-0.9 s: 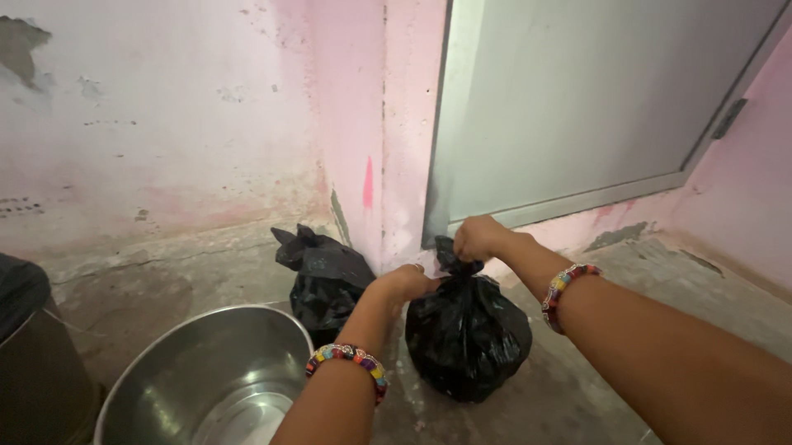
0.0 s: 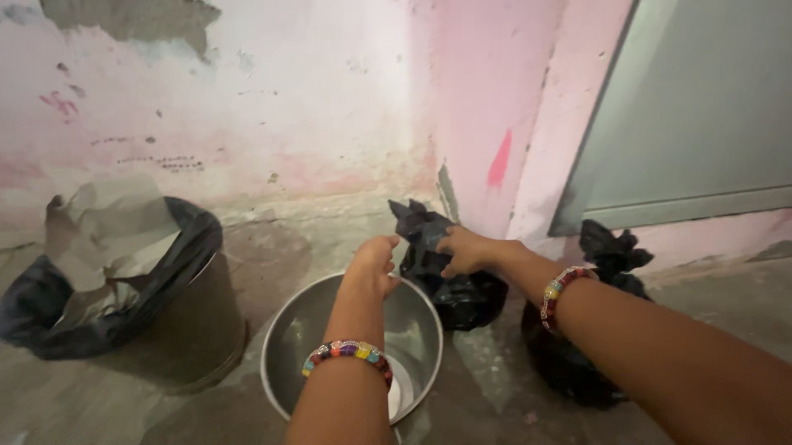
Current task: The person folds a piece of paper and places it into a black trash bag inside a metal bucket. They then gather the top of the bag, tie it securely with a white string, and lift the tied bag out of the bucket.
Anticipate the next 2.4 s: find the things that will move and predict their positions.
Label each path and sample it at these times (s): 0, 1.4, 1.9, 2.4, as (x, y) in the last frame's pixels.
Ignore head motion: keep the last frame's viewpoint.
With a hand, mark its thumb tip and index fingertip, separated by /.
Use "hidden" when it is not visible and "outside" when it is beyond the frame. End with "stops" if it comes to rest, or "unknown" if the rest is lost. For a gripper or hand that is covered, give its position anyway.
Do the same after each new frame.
empty black plastic bag: (448, 272) (387, 211) (345, 234) (350, 274)
left hand: (395, 238)/(387, 242) (329, 199)/(347, 214) (302, 241)/(310, 224) (262, 267)/(271, 260)
right hand: (446, 277)/(438, 252) (356, 145)/(351, 151) (317, 309)/(305, 308) (325, 263)/(329, 272)

